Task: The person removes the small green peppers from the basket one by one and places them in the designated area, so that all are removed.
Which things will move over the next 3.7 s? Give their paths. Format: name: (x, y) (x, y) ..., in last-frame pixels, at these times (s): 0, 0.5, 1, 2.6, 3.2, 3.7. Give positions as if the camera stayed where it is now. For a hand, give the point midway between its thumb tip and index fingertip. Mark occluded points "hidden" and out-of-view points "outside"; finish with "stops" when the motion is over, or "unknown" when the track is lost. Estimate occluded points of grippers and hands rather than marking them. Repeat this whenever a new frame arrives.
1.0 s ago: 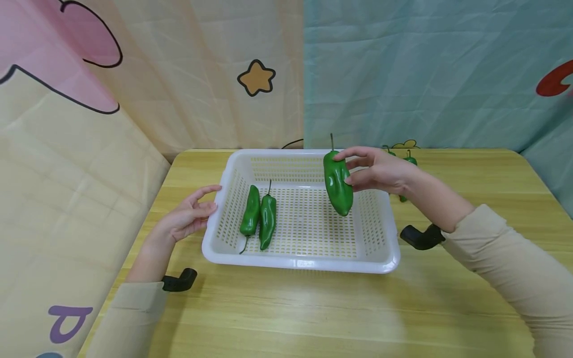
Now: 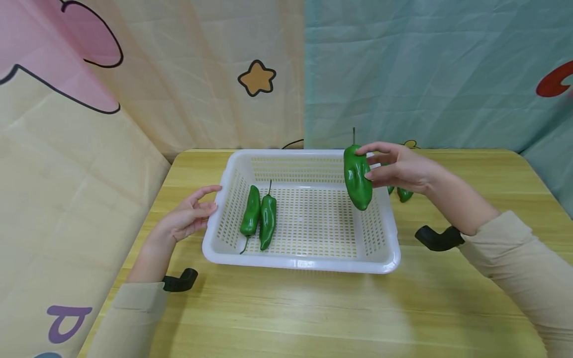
green pepper: (357, 178) (372, 178) (386, 179) (425, 199) (432, 204) (435, 201)
right hand: (359, 165) (374, 166) (390, 167) (435, 190) (441, 195) (442, 194)

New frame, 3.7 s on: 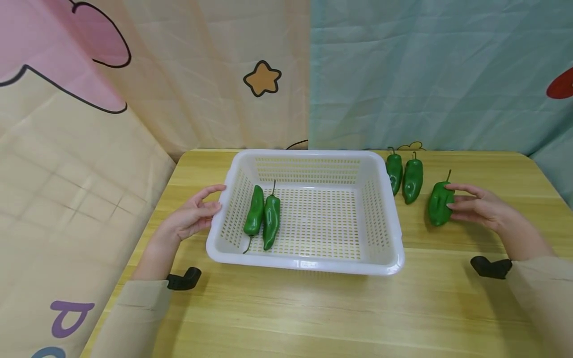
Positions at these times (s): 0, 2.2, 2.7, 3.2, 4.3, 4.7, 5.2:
green pepper: (441, 204) (434, 180) stops
right hand: (448, 197) (439, 172) unknown

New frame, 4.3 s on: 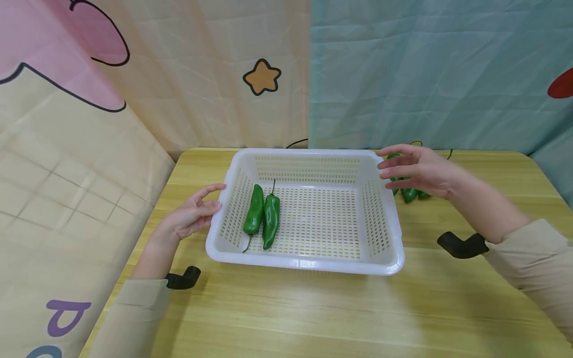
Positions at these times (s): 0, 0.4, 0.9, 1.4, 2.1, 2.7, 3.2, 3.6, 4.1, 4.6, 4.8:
right hand: (380, 164) (356, 174) (329, 183) (310, 191) (289, 202) (278, 208) (270, 210) stops

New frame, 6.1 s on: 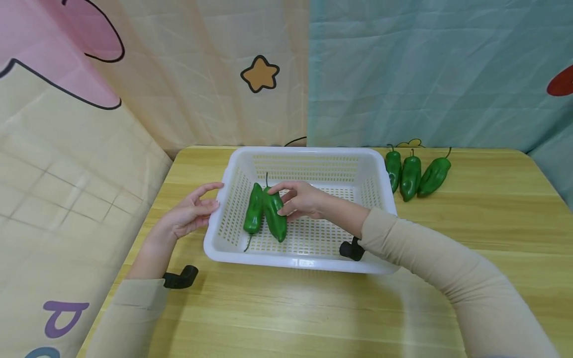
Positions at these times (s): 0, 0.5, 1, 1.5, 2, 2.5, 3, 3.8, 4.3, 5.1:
green pepper: (275, 214) (279, 213) (293, 207) (311, 199) (324, 196) (337, 196) (354, 198) (383, 203) (402, 206) (415, 218)
right hand: (272, 204) (277, 201) (292, 195) (310, 187) (324, 183) (336, 183) (354, 185) (387, 190) (408, 193) (423, 208)

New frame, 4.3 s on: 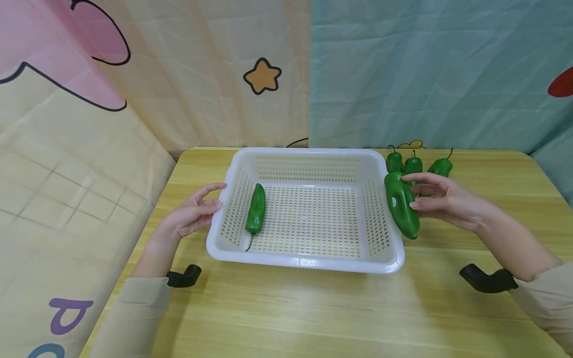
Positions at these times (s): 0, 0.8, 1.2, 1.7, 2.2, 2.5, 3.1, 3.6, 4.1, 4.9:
green pepper: (402, 206) (415, 218) (415, 223) (411, 227) stops
right hand: (408, 193) (423, 208) (422, 214) (415, 218) (412, 218) (413, 218) (421, 213) (426, 197) (404, 184) (352, 175)

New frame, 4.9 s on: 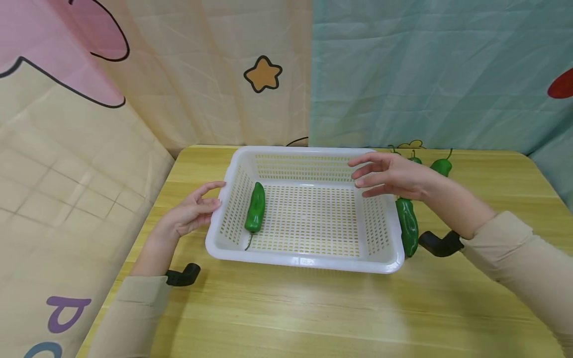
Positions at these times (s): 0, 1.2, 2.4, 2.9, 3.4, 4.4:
right hand: (352, 174) (277, 190) (249, 205) (250, 203) (249, 201) (249, 196)

